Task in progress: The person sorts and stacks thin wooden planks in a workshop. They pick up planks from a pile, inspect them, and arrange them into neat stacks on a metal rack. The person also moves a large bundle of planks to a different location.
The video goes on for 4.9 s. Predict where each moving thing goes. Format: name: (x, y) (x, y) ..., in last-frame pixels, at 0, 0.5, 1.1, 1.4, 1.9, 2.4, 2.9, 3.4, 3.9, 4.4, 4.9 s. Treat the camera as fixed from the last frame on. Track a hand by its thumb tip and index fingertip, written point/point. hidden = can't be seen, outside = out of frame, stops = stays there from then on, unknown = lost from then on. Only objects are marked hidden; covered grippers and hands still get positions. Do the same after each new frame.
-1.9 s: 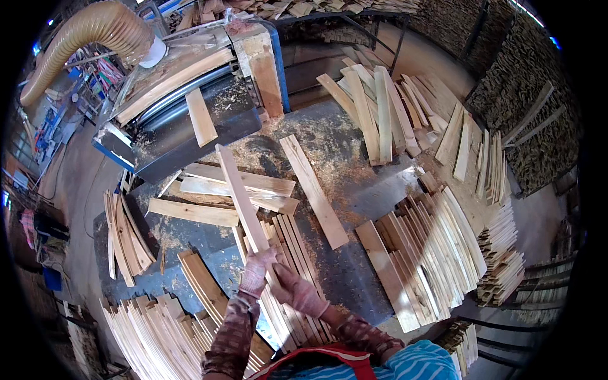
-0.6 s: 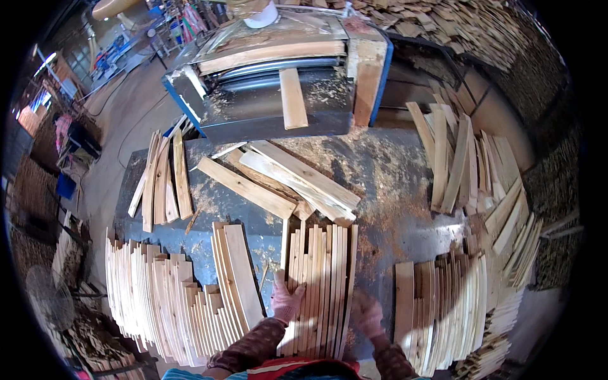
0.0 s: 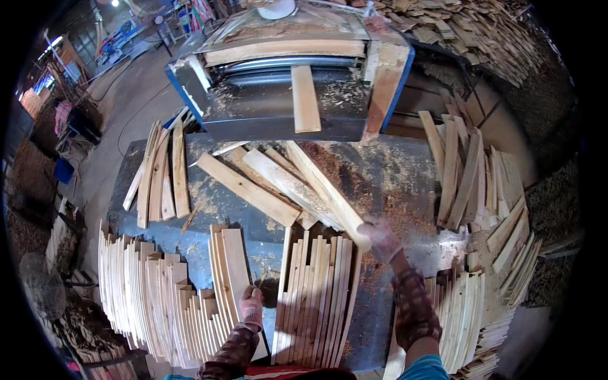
tan plank with a knot: (328, 194) (278, 234) (251, 263) (249, 285) (252, 290) (252, 290) (252, 290) (252, 290) (252, 290) hidden hidden
whitish wide plank: (292, 188) (292, 188) (297, 189) (289, 185) (247, 239) (167, 178) (157, 181) stops
light brown plank: (290, 168) (290, 168) (290, 168) (290, 168) (290, 168) (308, 183) (368, 205) (402, 316) stops
tan plank with small dark knots: (248, 189) (248, 189) (248, 189) (248, 189) (248, 189) (248, 189) (255, 185) (217, 215) (211, 220) (245, 242) (247, 281)
brown plank with dark bark streak: (266, 181) (266, 181) (266, 181) (266, 181) (266, 181) (266, 181) (266, 181) (266, 181) (269, 181) (388, 275) (398, 306)
left hand: (260, 286)/(259, 283) (285, 262)/(296, 253) (260, 299)/(253, 294) (256, 321)/(241, 313) (246, 249)/(247, 242) (192, 201)/(197, 197) (277, 207)/(281, 207) (238, 236)/(243, 239) (201, 254)/(223, 235) (245, 295)/(252, 289) (246, 328)/(244, 327)
right hand: (362, 233)/(360, 226) (319, 240)/(326, 222) (350, 227)/(359, 215) (330, 225)/(340, 199) (297, 276)/(301, 249) (342, 219)/(351, 196) (377, 263)/(380, 249) (362, 284)/(366, 275) (305, 216)/(311, 206) (390, 302)/(373, 295) (367, 334)/(390, 325)

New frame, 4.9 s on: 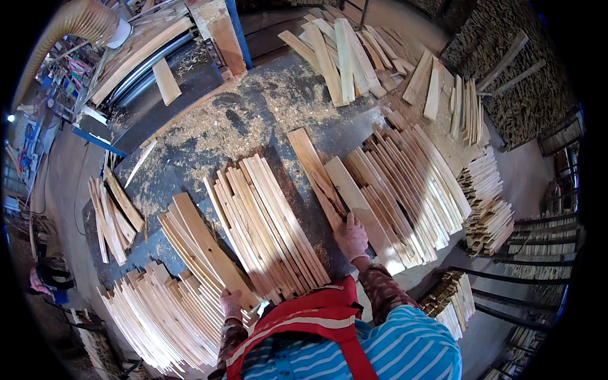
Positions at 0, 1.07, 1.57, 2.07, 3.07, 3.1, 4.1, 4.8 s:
tan plank with small dark knots: (214, 252) (211, 237) (211, 237) (211, 237) (211, 237) (211, 237) hidden hidden
brown plank with dark bark streak: (319, 182) (305, 183) hidden hidden hidden hidden hidden hidden
bundle of long thin planks: (266, 228) (268, 228) (269, 224) (265, 213) (265, 241) (266, 252) outside (431, 343)
left hand: (238, 291)/(237, 292) (257, 249)/(250, 252) (245, 236)/(234, 236) (253, 228)/(250, 227) (287, 296)/(257, 291) (290, 304)/(260, 299) (419, 370)/(421, 368) (442, 333)/(442, 328)
right hand: (337, 233)/(352, 213) (325, 223)/(341, 198) (308, 222)/(309, 210) (288, 217)/(289, 206) (293, 226)/(293, 215) (298, 233)/(298, 224) outside (421, 349)/(410, 347)

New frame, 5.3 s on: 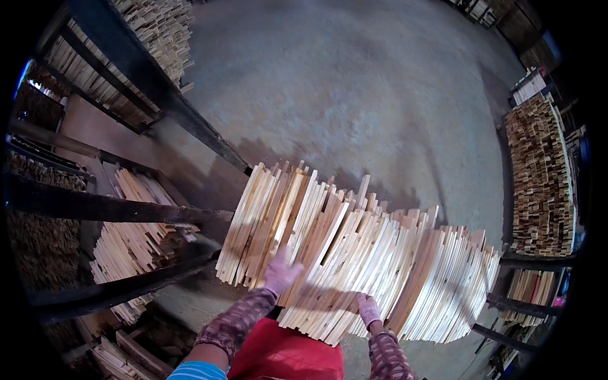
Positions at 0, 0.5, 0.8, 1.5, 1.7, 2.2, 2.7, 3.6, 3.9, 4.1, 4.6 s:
bundle of long thin planks: (337, 271) (338, 274) (339, 273) (348, 270) (348, 270) (292, 246) (256, 225) (262, 228) (254, 222) (257, 221) (260, 224)
left hand: (301, 266)/(284, 247) (277, 251)/(270, 247) (275, 253)/(264, 242) (313, 286)/(301, 269) (314, 289)/(299, 272) (254, 273)/(248, 251) (220, 236)/(219, 234) (237, 239)/(227, 227) (232, 237)/(228, 226) (234, 233)/(232, 225) (234, 236)/(229, 231)
right hand: (359, 294)/(364, 301) (358, 293)/(360, 301) (358, 294)/(360, 300) (358, 292)/(360, 296) (358, 292)/(358, 295) (309, 283)/(310, 281) (265, 260)/(289, 253) (317, 218)/(331, 200) (288, 179)/(302, 182) (291, 179)/(302, 182) (256, 226)/(259, 204)

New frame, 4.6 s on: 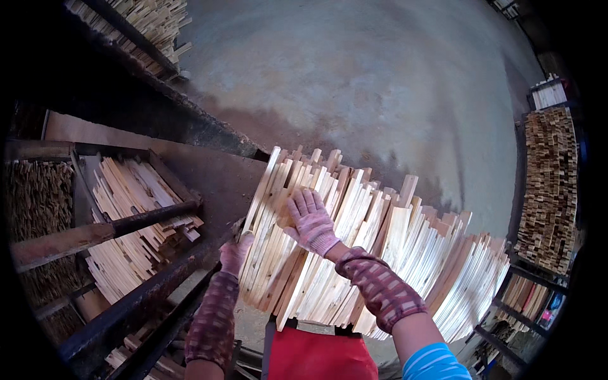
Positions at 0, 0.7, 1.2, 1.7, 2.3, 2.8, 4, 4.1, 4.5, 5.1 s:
bundle of long thin planks: (290, 237) (286, 235) (295, 233) (351, 257) (434, 271) hidden hidden hidden hidden hidden
left hand: (249, 239)/(240, 228) (250, 234)/(243, 236) (235, 231)/(225, 230) (282, 242)/(262, 229) (423, 268)/(415, 261) (393, 335)/(387, 333) outside outside outside outside
right hand: (281, 234)/(284, 204) (279, 157)/(290, 154) (308, 197)/(325, 176) (370, 283)/(380, 279) (429, 294)/(434, 288) (371, 365)/(367, 360) outside outside outside outside

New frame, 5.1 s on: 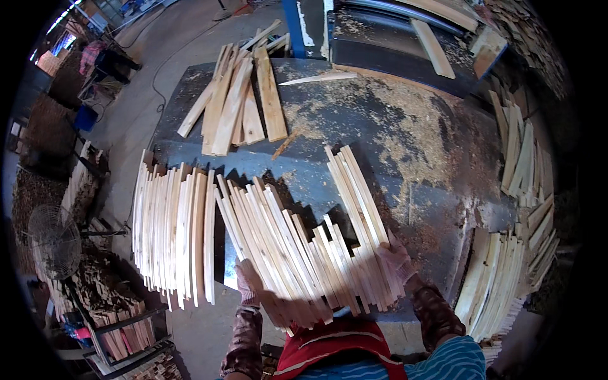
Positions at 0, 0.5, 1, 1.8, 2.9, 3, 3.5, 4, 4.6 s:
bundle of mixed-length planks: (309, 247) (311, 262) (321, 260) (338, 265) (324, 272) (321, 272) (304, 266) (299, 273) (295, 272)
handful of short planks: hidden hidden hidden hidden (351, 308) (351, 308) (356, 295) (371, 285) (330, 205)
left hand: (232, 267)/(240, 256) (242, 261)/(257, 258) (241, 263)/(254, 262) (280, 256)/(273, 241) (362, 281)/(354, 266) (360, 282)/(354, 266) (349, 276)/(345, 260) (321, 254)/(324, 234) (313, 263)/(318, 250)
right hand: (380, 246)/(380, 233) (373, 257)/(373, 244) (379, 260)/(383, 253) (374, 295)/(400, 276) (359, 311)/(372, 288) (352, 307)/(368, 285) (355, 305)/(369, 285) (369, 297)/(390, 276) (329, 212)/(345, 196)

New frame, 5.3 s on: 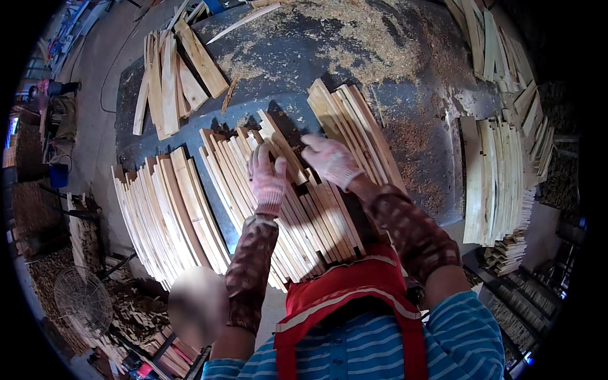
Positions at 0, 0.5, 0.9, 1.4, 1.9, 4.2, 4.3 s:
handful of short planks: (275, 147) (273, 141) (281, 144) (282, 147) (286, 161) stops
short pale plank: (346, 217) (341, 203) (347, 199) (333, 195) (357, 175) hidden hidden
left hand: (283, 158)/(267, 144) (307, 177)/(301, 169) (311, 188)/(306, 187) (290, 145)/(271, 118) (286, 151)/(272, 123) (305, 224)/(305, 213) (301, 219)/(300, 207)
right hand: (306, 148)/(308, 145) (336, 198)/(342, 192) (332, 215)/(334, 188) (340, 219)/(340, 190) (362, 187)/(363, 174) (320, 243)/(321, 212) (320, 241)/(321, 211)

